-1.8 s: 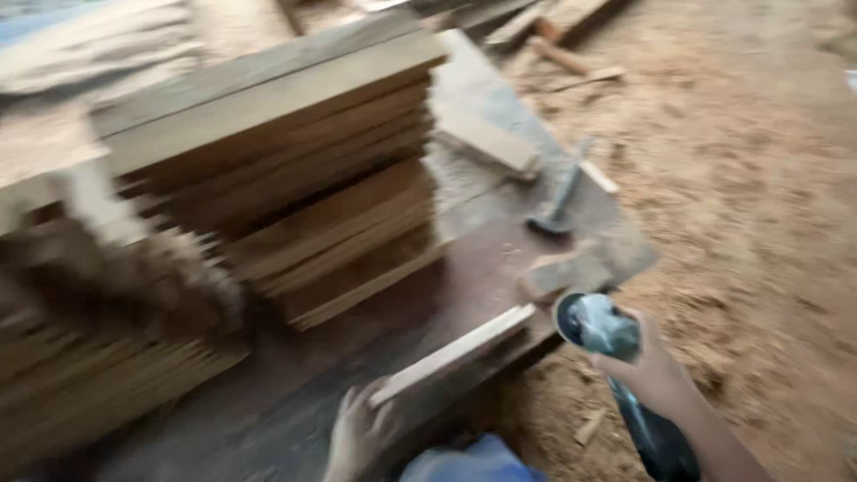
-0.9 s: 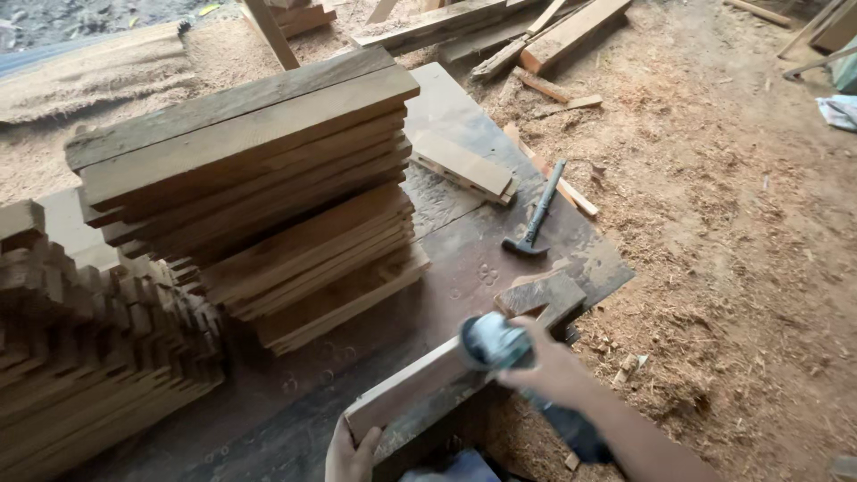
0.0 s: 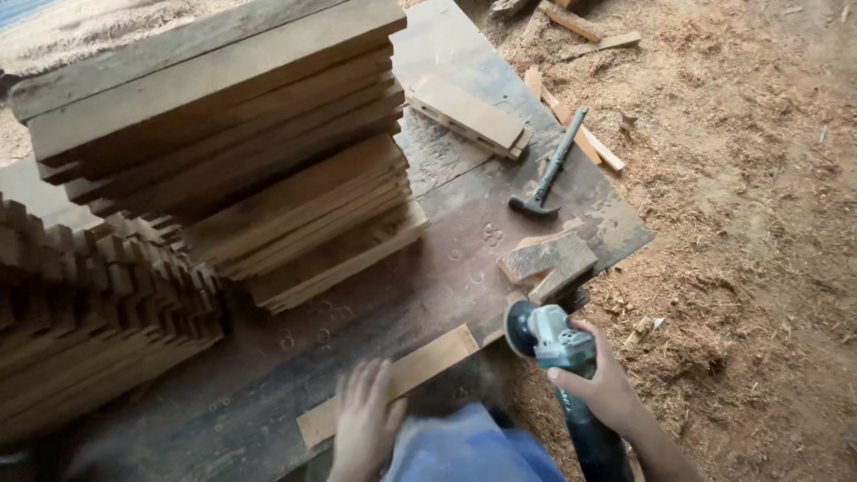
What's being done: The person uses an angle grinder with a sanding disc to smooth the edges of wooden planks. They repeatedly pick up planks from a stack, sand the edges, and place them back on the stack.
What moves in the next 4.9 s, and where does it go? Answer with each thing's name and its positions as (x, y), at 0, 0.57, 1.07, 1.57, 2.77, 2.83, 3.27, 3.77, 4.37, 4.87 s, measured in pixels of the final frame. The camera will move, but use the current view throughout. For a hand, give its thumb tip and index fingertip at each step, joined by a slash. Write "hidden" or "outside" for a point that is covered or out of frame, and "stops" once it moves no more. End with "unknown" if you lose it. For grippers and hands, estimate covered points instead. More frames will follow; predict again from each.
teal angle grinder: (573, 378) (549, 394) (547, 382) (554, 391) (578, 386) (580, 388) (565, 379) (554, 389) (514, 382) (500, 381)
short wooden plank with tenon ends: (391, 383) (400, 381) (405, 382) (407, 382) (418, 401) (416, 405) (415, 421) (359, 407) (373, 400) (372, 397)
left hand: (397, 404)/(380, 363) (427, 389)/(415, 346) (433, 387)/(421, 346) (435, 388)/(422, 345) (409, 427)/(413, 365) (418, 434)/(420, 369) (422, 456)/(426, 387) (408, 388)/(400, 351) (412, 387)/(408, 341) (409, 382)/(409, 341)
right hand: (555, 375)/(576, 326) (547, 362)/(520, 370) (540, 349)/(515, 354) (547, 360)/(523, 367) (560, 393)/(581, 336) (561, 391)/(585, 336) (548, 388)/(574, 334) (531, 393)/(559, 339) (493, 397)/(518, 325) (480, 398)/(498, 324)

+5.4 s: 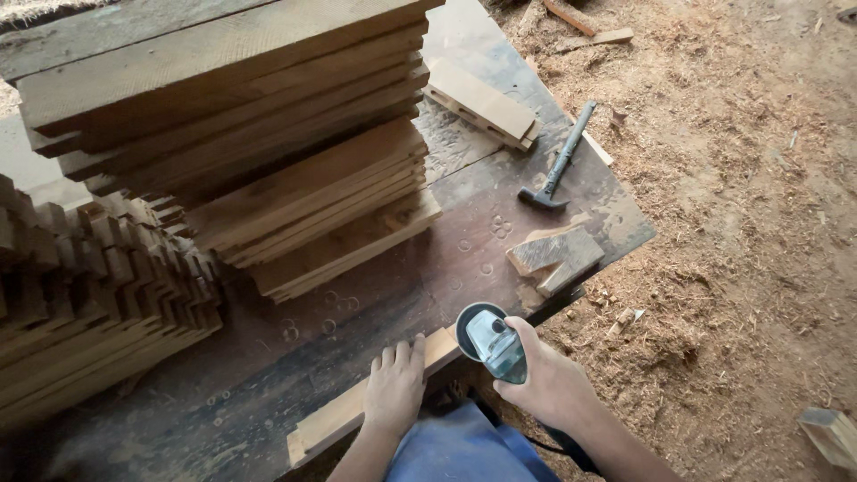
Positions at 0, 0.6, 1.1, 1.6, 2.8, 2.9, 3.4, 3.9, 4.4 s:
teal angle grinder: (517, 370) (517, 369) (516, 367) (524, 363) (502, 356) (501, 357) (500, 359) (501, 361) (509, 355)
short wooden plank with tenon ends: (380, 394) (379, 393) (378, 392) (378, 391) (364, 380) stops
left hand: (416, 373)/(417, 334) (416, 376)/(416, 334) (418, 377)/(416, 333) (416, 378)/(415, 333) (419, 369)/(402, 345) stops
right hand: (499, 386)/(510, 314) (504, 387)/(512, 319) (499, 381)/(513, 315) (510, 381)/(522, 317) (485, 379)/(501, 307) (484, 379)/(498, 306) (484, 378)/(496, 311) (487, 380)/(495, 308) (495, 374)/(505, 306)

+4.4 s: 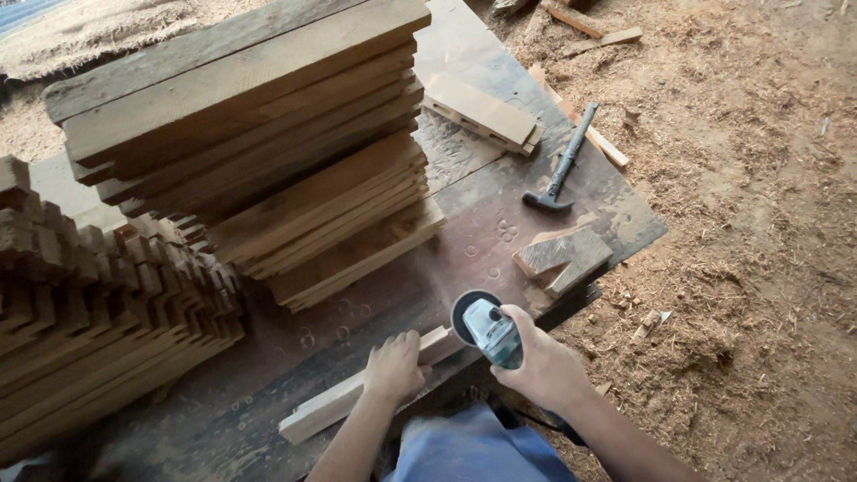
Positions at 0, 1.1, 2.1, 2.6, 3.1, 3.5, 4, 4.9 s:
teal angle grinder: (510, 353) (549, 355) (516, 357) (493, 352) (491, 351) (496, 348) (492, 349) (492, 342)
short wooden plank with tenon ends: (375, 383) (356, 368) (363, 382) (369, 388) stops
left hand: (427, 370)/(415, 348) (382, 342)/(369, 333) (406, 371)/(400, 342) (406, 374)/(400, 353) stops
right hand: (497, 372)/(506, 305) (522, 365)/(554, 307) (498, 380)/(520, 312) (476, 372)/(491, 302) (474, 370)/(487, 300) (479, 370)/(493, 301) (477, 370)/(484, 299) (478, 365)/(487, 297)

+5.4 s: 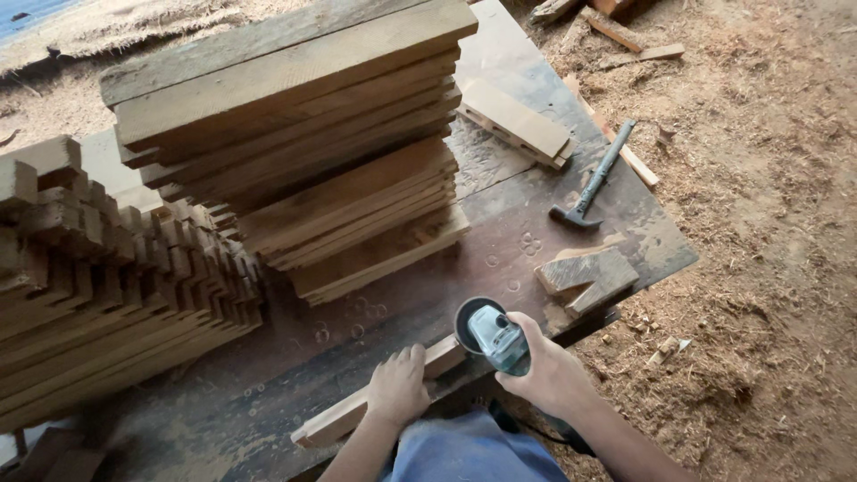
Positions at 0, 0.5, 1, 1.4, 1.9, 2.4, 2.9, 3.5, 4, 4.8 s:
teal angle grinder: (516, 357) (532, 362) (517, 365) (519, 365) (521, 364) (527, 363) (570, 382) (537, 395) stops
short wooden plank with tenon ends: (382, 391) (382, 392) (383, 394) (383, 394) (384, 393) (386, 395) (379, 392) (379, 378) stops
left hand: (419, 380)/(418, 358) (421, 379)/(424, 341) (424, 376)/(424, 339) (425, 378)/(426, 340) (424, 379)/(426, 340) (426, 378)/(428, 341) (412, 377)/(409, 349) (417, 381)/(406, 334) (421, 369)/(407, 325) (421, 369)/(407, 326)
right hand: (501, 379)/(511, 312) (515, 385)/(530, 312) (500, 385)/(508, 313) (504, 387)/(512, 317) (509, 385)/(516, 316) (510, 384)/(520, 319) (545, 389)/(572, 330) (535, 368)/(508, 381) (531, 365)/(505, 368) (526, 368)/(500, 365)

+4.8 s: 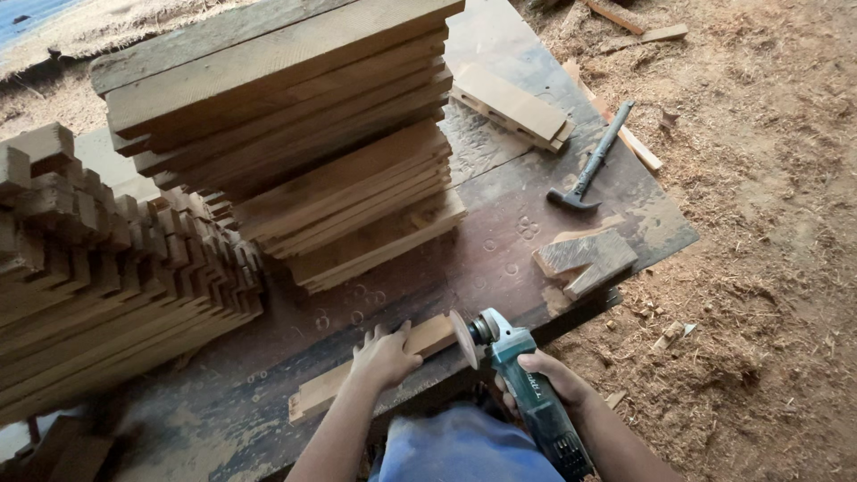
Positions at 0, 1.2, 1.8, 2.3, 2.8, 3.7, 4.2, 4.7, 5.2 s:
teal angle grinder: (528, 387) (501, 376) (537, 351) (715, 398) (750, 381) (616, 344) (642, 346) (591, 344) (529, 342)
short wooden plank with tenon ends: (376, 367) (398, 378) (404, 379) (512, 373) (272, 312) hidden hidden hidden hidden
short wooden plank with dark knot: (339, 174) (339, 174) (339, 174) (339, 174) (339, 174) (332, 176) (349, 203) (434, 344) (425, 346)
left hand: (419, 361)/(405, 318) (395, 405)/(375, 371) (360, 411)/(360, 398) (510, 386)/(509, 378) (295, 324)/(290, 301) (295, 237)/(279, 245) (292, 259)/(255, 255) (358, 375)/(371, 375) (315, 366)/(371, 350)
right hand: (522, 358)/(497, 356) (487, 400)/(502, 328) (518, 375)/(532, 313) (553, 363)/(595, 305) (578, 364)/(619, 302) (597, 366)/(640, 323) (624, 368)/(659, 324) (569, 357)/(598, 297) (503, 352)/(520, 290)

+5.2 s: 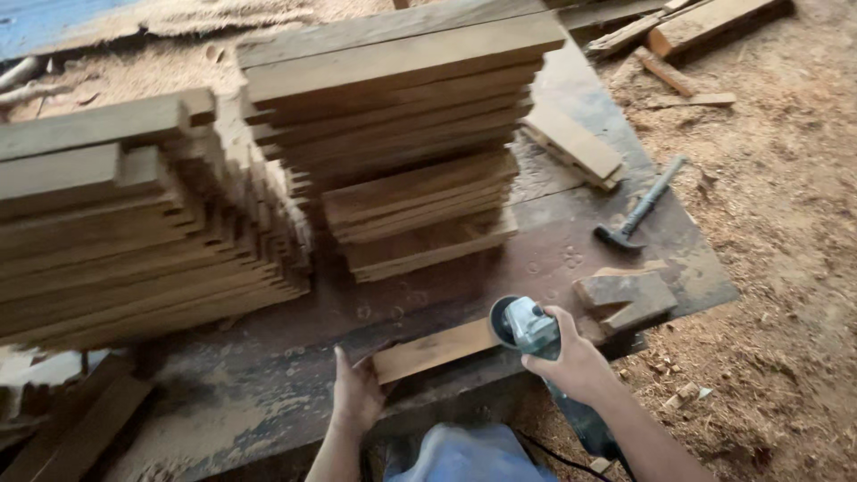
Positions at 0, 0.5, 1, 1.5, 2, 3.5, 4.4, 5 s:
teal angle grinder: (550, 357) (453, 379) (443, 389) (425, 382) (506, 363) (526, 353) (565, 361) (573, 362)
short wooden plank with dark knot: (449, 345) (459, 342) (454, 342) (463, 339) (464, 335) (464, 331) (467, 331) (474, 332)
left hand: (338, 347)/(391, 343) (340, 345)/(398, 339) (339, 343)/(393, 336) (344, 341)/(401, 339) (350, 337)/(404, 336) (370, 341)/(397, 337) (384, 346)/(391, 337) (387, 344)/(394, 337)
right hand: (524, 362)/(548, 308) (430, 392)/(449, 329) (425, 406)/(443, 337) (407, 401)/(426, 335) (485, 377)/(511, 321) (503, 363)/(532, 313) (538, 364)/(575, 316) (543, 362)/(582, 319)

